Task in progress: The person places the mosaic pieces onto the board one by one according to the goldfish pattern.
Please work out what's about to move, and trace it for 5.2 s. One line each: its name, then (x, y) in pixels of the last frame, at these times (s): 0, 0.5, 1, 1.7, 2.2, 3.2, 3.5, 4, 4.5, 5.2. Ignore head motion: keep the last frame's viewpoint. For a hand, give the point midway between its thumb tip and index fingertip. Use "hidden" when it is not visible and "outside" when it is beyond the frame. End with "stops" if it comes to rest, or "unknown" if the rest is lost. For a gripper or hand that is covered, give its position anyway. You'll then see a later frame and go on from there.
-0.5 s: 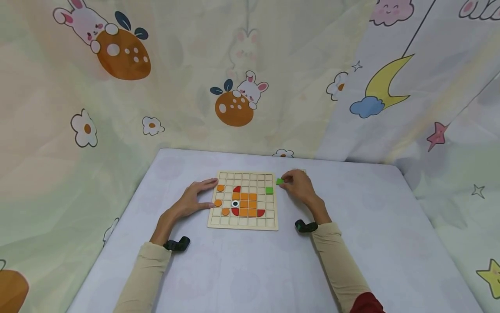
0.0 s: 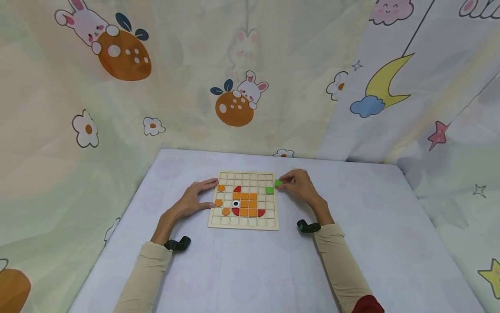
green square mosaic tile: (279, 183) (271, 186) (264, 189) stops
right hand: (281, 185) (274, 188) (267, 190) (264, 191) (263, 191) (300, 194) (311, 209) (325, 232) (330, 238) (323, 232)

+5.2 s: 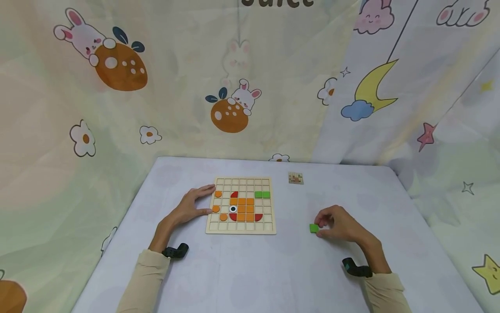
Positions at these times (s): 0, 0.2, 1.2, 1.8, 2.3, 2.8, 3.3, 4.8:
green square mosaic tile: (314, 228) (311, 225) (283, 199) (268, 188) (260, 187) stops
right hand: (319, 233) (316, 228) (287, 202) (272, 191) (264, 189) (262, 188) (262, 188) (262, 196)

